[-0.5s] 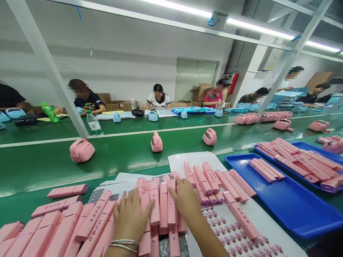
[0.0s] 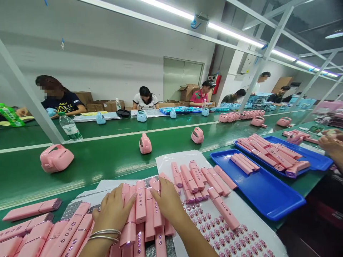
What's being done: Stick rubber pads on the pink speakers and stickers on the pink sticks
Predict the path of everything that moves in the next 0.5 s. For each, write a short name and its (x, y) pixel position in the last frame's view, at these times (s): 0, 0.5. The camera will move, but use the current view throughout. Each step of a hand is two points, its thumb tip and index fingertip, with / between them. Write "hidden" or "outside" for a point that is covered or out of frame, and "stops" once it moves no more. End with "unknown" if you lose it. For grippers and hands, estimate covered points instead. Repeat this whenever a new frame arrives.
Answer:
left hand: (131, 192)/(122, 185) (139, 188)/(131, 181)
right hand: (154, 188)/(158, 177) (168, 178)/(170, 167)

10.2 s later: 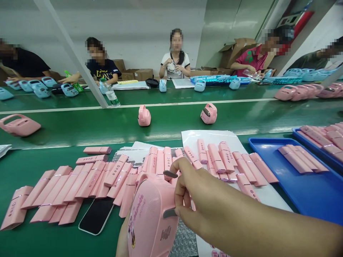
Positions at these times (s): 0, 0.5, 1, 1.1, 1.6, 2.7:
pink speaker with handle: (153, 218) (155, 209) (157, 199) (156, 197) (148, 189) (149, 188)
gray rubber pad: (170, 213) (160, 198) (162, 178) (161, 175) (147, 168) (152, 169)
gray rubber pad: (170, 174) (172, 165) (186, 158) (181, 171) (168, 199) (164, 200)
right hand: (185, 206)/(168, 183) (166, 195)/(170, 173) (182, 162)/(181, 165) (181, 170)/(179, 172) (170, 189)/(177, 194) (165, 191)/(170, 198)

